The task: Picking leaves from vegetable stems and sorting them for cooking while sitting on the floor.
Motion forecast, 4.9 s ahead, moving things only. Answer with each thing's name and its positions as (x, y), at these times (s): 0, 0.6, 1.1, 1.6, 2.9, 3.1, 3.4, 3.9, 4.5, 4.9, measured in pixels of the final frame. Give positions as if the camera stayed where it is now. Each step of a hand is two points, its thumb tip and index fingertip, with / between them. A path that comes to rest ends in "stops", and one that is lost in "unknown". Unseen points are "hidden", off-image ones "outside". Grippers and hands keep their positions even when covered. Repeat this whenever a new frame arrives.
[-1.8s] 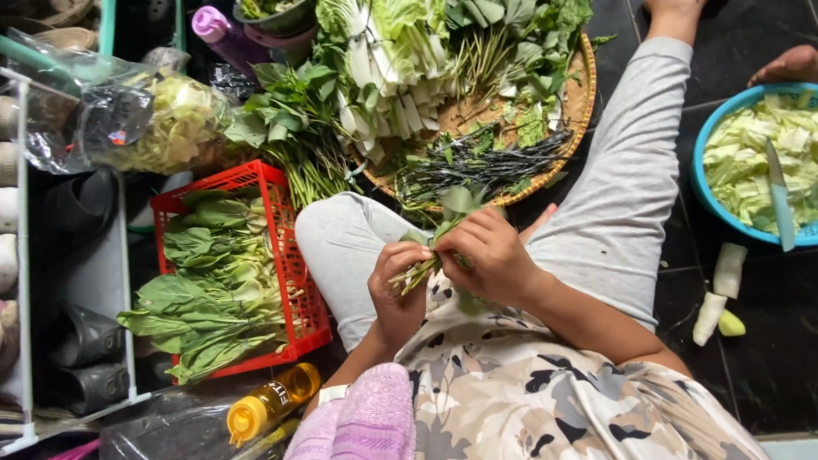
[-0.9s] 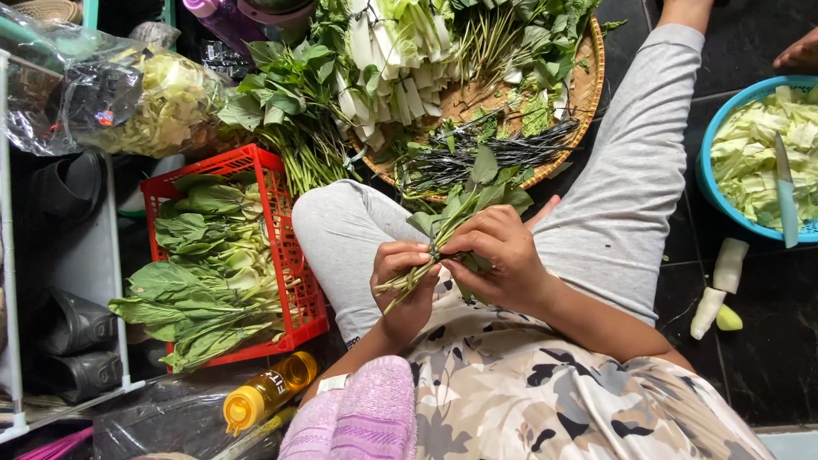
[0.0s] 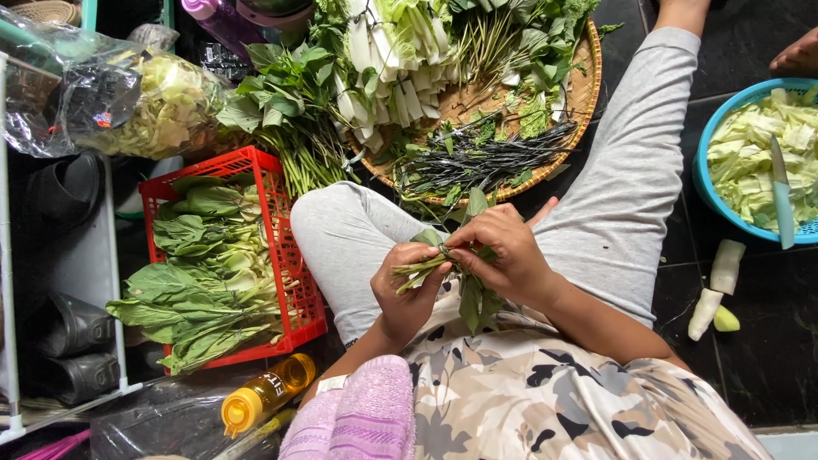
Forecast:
small bunch of leafy green stems: (451, 257) (450, 257) (454, 261) (452, 250) (438, 205) (433, 200) (427, 203) (428, 208) (428, 199) (435, 214)
blue-handled scissors: hidden hidden hidden hidden hidden hidden hidden hidden (432, 84) (448, 176)
left hand: (448, 262)/(434, 253) (449, 262)/(435, 254) (449, 258)/(439, 253) (443, 249)/(440, 247) (424, 182)/(424, 175) (425, 188)/(429, 176) (422, 187)/(431, 170) (413, 206)/(410, 195) (421, 180)/(416, 168) (449, 196)/(441, 189)
right hand: (450, 248)/(449, 244) (452, 254)/(451, 253) (456, 254)/(460, 257) (459, 230)/(460, 231) (464, 127)/(465, 125) (447, 120)/(450, 117) (451, 133)/(457, 130) (453, 130)/(451, 124) (454, 77)/(444, 81) (439, 159)/(431, 153)

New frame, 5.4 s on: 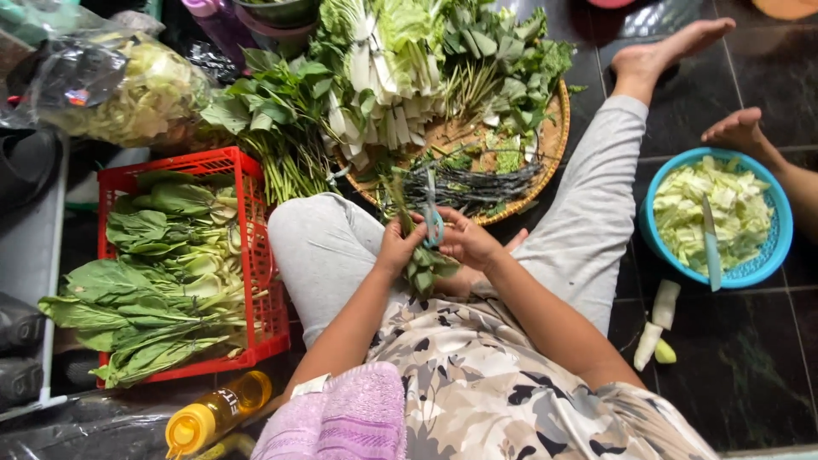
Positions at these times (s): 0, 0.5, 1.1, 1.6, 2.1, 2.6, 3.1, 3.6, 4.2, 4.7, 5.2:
small bunch of leafy green stems: (417, 245) (416, 239) (415, 235) (416, 232) (418, 234) (421, 233) (425, 234) (435, 244) (428, 243) (430, 254) (406, 234)
blue-handled scissors: (432, 213) (445, 226) (433, 249) (433, 247) (432, 246) (433, 246) (436, 245) (449, 239) (505, 236) (490, 219) (527, 220)
left hand: (428, 224)/(422, 216) (419, 216)/(416, 210) (419, 219)/(412, 213) (420, 219)/(411, 213) (422, 223)/(415, 210) (425, 225)/(421, 216) (429, 225)/(425, 209) (439, 236)/(438, 215) (434, 226)/(436, 214) (444, 247)/(448, 235) (394, 210)/(396, 204)
right hand: (434, 232)/(429, 210) (440, 244)/(447, 209) (422, 263)/(434, 246) (423, 254)/(433, 243) (422, 254)/(432, 244) (424, 253)/(433, 242) (427, 251)/(435, 242) (433, 238)/(440, 230) (488, 249)/(492, 228) (467, 228)/(480, 208) (530, 259)/(527, 217)

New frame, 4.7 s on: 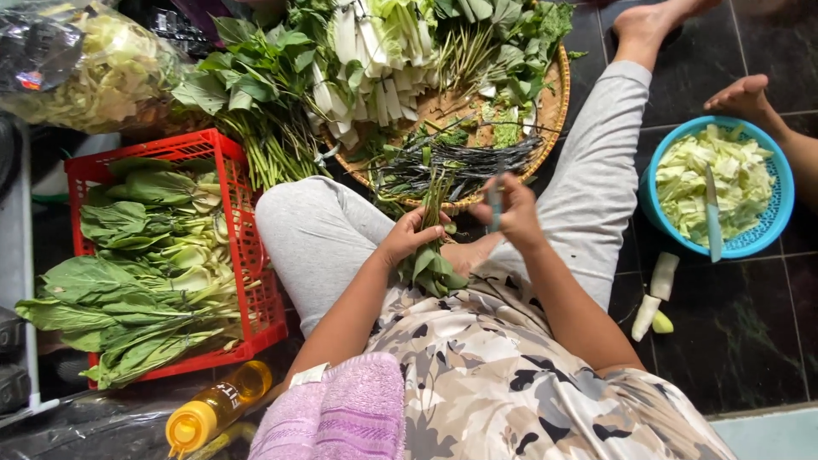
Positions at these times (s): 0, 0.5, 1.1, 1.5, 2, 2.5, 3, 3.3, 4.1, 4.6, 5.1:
small bunch of leafy green stems: (431, 239) (404, 217) (393, 214) (370, 246) (359, 270) (372, 269) (384, 265) (387, 276) (372, 288) (331, 300) (329, 283)
blue-handled scissors: (495, 201) (531, 200) (632, 196) (693, 193) stops
thin black twist tie: hidden hidden hidden hidden hidden hidden (466, 126) (428, 158) (332, 241) (332, 272) (318, 253)
left hand: (445, 231)/(449, 218) (391, 192)/(393, 186) (371, 190)/(385, 191) (362, 208)/(365, 201) (368, 250)/(379, 266) (375, 235)/(382, 244) (388, 236)/(396, 241) (352, 243)/(390, 227) (350, 253)/(350, 228) (309, 253)/(317, 245) (327, 267)/(325, 268)
right hand: (469, 210)/(483, 188) (534, 240)/(532, 196) (661, 177)/(679, 167) (488, 148)/(487, 146) (433, 204)/(435, 203) (426, 191)/(425, 185) (469, 130)/(470, 125) (472, 138)/(466, 135) (361, 262)/(366, 256) (345, 281)/(346, 280) (328, 273)/(333, 271)

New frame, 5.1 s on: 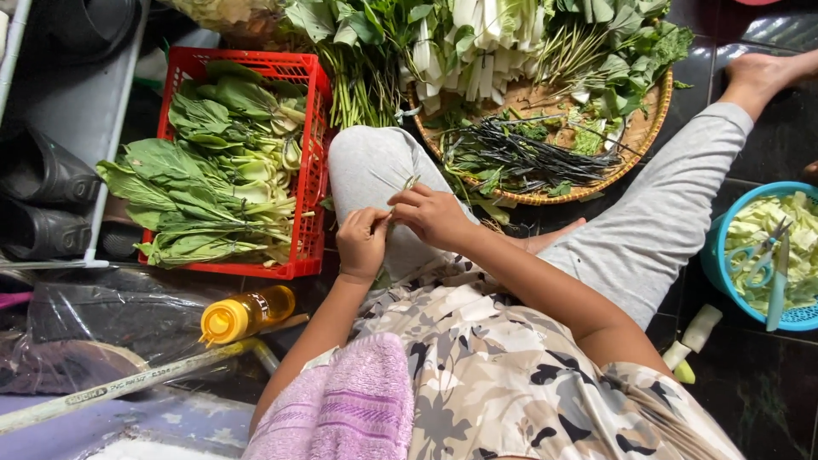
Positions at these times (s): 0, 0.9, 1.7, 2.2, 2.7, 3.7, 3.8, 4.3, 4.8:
small bunch of leafy green stems: (387, 230) (372, 237) stops
thin black twist tie: (387, 198) (391, 227) (390, 224) (393, 234) (392, 234) (395, 236) (396, 234) (404, 221) (401, 231)
left hand: (389, 215)/(388, 215) (399, 237)/(393, 236) (392, 232)/(384, 234) stops
right hand: (393, 219)/(397, 219) (394, 223)/(395, 222) (394, 222)/(394, 221) (397, 239)/(398, 236) (396, 235)/(395, 230) (400, 243)/(400, 235) (400, 239)/(400, 234) (397, 236)/(403, 231) (406, 231)/(410, 230)

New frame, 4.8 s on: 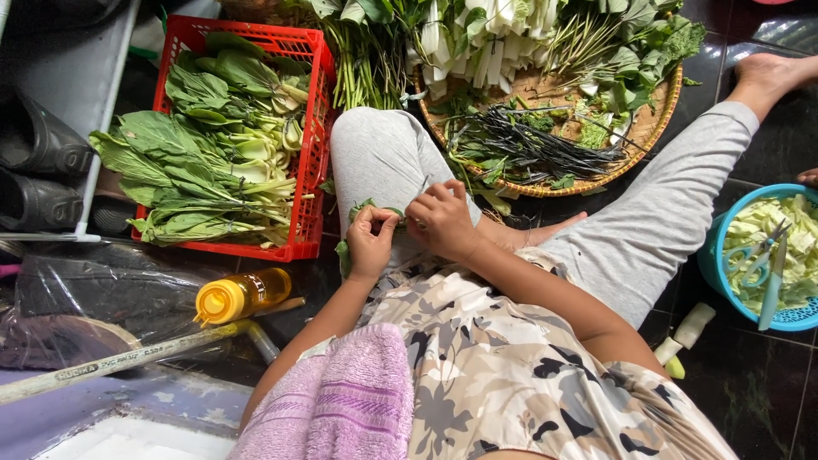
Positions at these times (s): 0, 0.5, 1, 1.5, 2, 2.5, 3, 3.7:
small bunch of leafy green stems: (380, 222) (381, 223) (387, 224) (385, 224) (465, 240) (455, 247) (446, 245) (447, 244)
thin black twist tie: (404, 217) (404, 217) (408, 223) (410, 224) (477, 249) (462, 265) (447, 253) (446, 253)
left hand: (398, 213)/(391, 220) (398, 215)/(393, 224) (391, 225)/(395, 218) (397, 231)/(391, 234) (453, 248)/(447, 249) (442, 257)/(440, 258) (439, 258)/(439, 259) (445, 254)/(443, 257)
right hand: (409, 217)/(413, 216) (414, 220)/(411, 207) (423, 221)/(423, 219) (424, 218)/(425, 221) (506, 251)/(508, 254) (486, 283)/(483, 278) (453, 248)/(454, 242) (447, 260)/(445, 253)

